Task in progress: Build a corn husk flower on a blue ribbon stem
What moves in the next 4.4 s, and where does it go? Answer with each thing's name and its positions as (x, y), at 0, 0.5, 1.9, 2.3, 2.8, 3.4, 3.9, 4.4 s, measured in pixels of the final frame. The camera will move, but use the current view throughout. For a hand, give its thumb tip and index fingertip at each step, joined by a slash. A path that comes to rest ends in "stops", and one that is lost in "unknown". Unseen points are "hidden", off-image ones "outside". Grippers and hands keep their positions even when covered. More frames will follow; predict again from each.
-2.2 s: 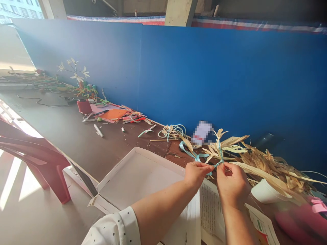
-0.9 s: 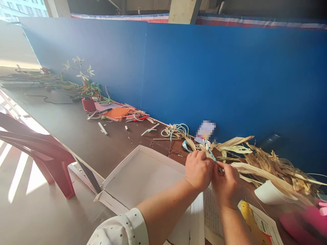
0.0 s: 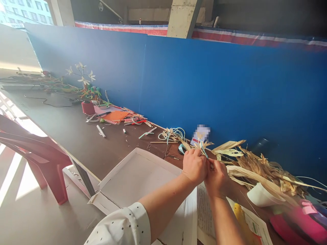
corn husk flower sprig: (202, 147) (202, 148) (200, 148) (201, 149) (202, 149) (210, 150) (214, 149) (214, 150)
light blue ribbon: (206, 155) (206, 157) (204, 158) (205, 158) (205, 159) (209, 162) (208, 163) (206, 162)
left hand: (207, 159)/(203, 163) (203, 157)/(202, 161) (201, 157)/(200, 160) (202, 157)/(201, 160) (204, 158)/(201, 162) (203, 157)/(202, 154) (209, 163)/(201, 161) (205, 166)/(204, 161)
right hand: (208, 160)/(208, 160) (209, 161)/(208, 161) (204, 161)/(205, 162) (206, 162)/(206, 162) (208, 163)/(206, 162) (210, 165)/(212, 165) stops

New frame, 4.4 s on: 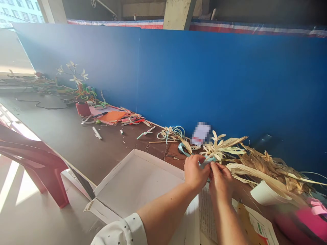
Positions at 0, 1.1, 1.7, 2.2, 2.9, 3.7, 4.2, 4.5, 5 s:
corn husk flower sprig: (215, 148) (217, 149) (215, 149) (211, 150) (208, 150) (216, 155) (220, 157) stops
light blue ribbon: (207, 162) (207, 164) (207, 164) (202, 161) (199, 161) (202, 160) stops
left hand: (206, 166)/(205, 161) (207, 171)/(208, 160) (210, 164)/(210, 161) (206, 160)/(205, 160) (206, 158)/(202, 157) (206, 162)/(204, 162) (206, 160)/(204, 160) stops
right hand: (212, 161)/(215, 162) (211, 161)/(212, 162) (209, 162)/(211, 162) (207, 161)/(208, 162) (206, 162)/(206, 161) (210, 163)/(213, 160) (212, 166)/(213, 163) stops

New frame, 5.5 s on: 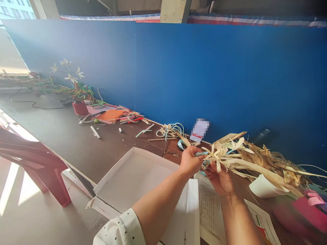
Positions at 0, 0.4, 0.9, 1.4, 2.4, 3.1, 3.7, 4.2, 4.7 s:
light blue ribbon: (202, 154) (202, 154) (201, 155) (201, 155) (200, 156) (200, 156) (201, 165) (202, 162) (200, 161)
left hand: (206, 156)/(203, 156) (207, 156)/(203, 157) (209, 156)/(203, 157) (208, 157)/(202, 157) (207, 157)/(203, 158) (205, 157)/(200, 158) (214, 160)/(203, 163) (213, 161)/(206, 162) (209, 166)/(205, 166)

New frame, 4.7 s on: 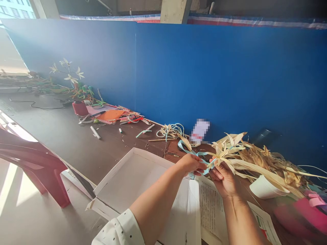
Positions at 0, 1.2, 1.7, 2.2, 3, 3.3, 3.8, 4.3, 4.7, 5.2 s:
light blue ribbon: (201, 162) (207, 176) (207, 177) (205, 178) (207, 179) (207, 179) (207, 179) (207, 179) (205, 179) (205, 174)
left hand: (210, 167)/(205, 166) (207, 165)/(204, 162) (208, 162)/(208, 163) (210, 163)/(208, 164) (205, 161)/(206, 163) (205, 161)/(204, 164) (205, 160)/(205, 163) (204, 159)/(204, 162) (202, 158)/(203, 161) (209, 157)/(209, 162)
right hand: (215, 162)/(213, 160) (211, 159)/(212, 157) (212, 159)/(213, 156) (211, 159)/(211, 158) (211, 161)/(211, 157) (211, 161)/(211, 158) (210, 161)/(211, 157) (210, 159)/(209, 158) (208, 158)/(207, 157) (215, 159)/(213, 157)

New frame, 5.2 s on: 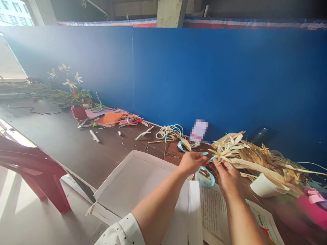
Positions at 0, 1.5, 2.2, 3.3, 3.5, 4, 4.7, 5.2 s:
corn husk flower sprig: (225, 151) (216, 149) (228, 154) (233, 150) (228, 149) (224, 149) stops
light blue ribbon: (205, 174) (208, 170) (213, 177) (210, 174) (202, 163) (201, 160) (202, 161) (205, 161)
left hand: (209, 157)/(209, 162) (204, 162)/(206, 164) (211, 161)/(212, 163) (202, 146)/(204, 141) (196, 139)/(203, 131) (189, 133)/(199, 127) (190, 136)/(192, 131) (204, 160)/(205, 163)
right hand: (215, 159)/(213, 157) (211, 160)/(211, 157) (214, 158)/(213, 158) (221, 157)/(221, 159) (217, 157)/(217, 159) (212, 158)/(211, 160) stops

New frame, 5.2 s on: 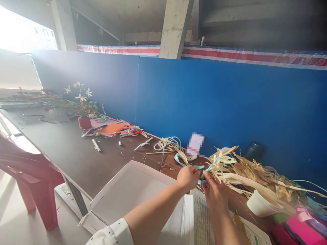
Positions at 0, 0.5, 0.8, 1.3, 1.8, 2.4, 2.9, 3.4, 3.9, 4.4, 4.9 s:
corn husk flower sprig: (216, 163) (215, 161) (213, 162) (211, 156) (209, 154) (206, 153) (207, 152) (208, 151) (204, 152) stops
left hand: (199, 173)/(200, 177) (205, 174)/(201, 178) (205, 174)/(201, 176) (201, 166)/(200, 168) (198, 165)/(199, 167) (195, 164)/(197, 164) (196, 164)/(198, 165) (199, 162)/(200, 159) (198, 162)/(200, 162) stops
right hand: (204, 172)/(205, 172) (202, 173)/(204, 173) (203, 171)/(203, 171) (202, 162)/(202, 162) (201, 161)/(199, 162) (200, 161)/(199, 161) (200, 161)/(201, 161) (203, 163)/(203, 162) (200, 163)/(201, 163) stops

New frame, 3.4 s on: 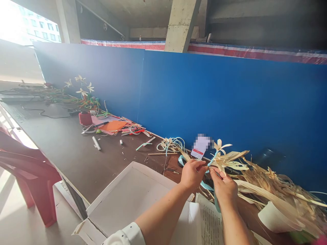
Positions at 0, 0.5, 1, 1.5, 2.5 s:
corn husk flower sprig: (217, 156) (213, 156) (212, 157) (212, 158) (207, 158)

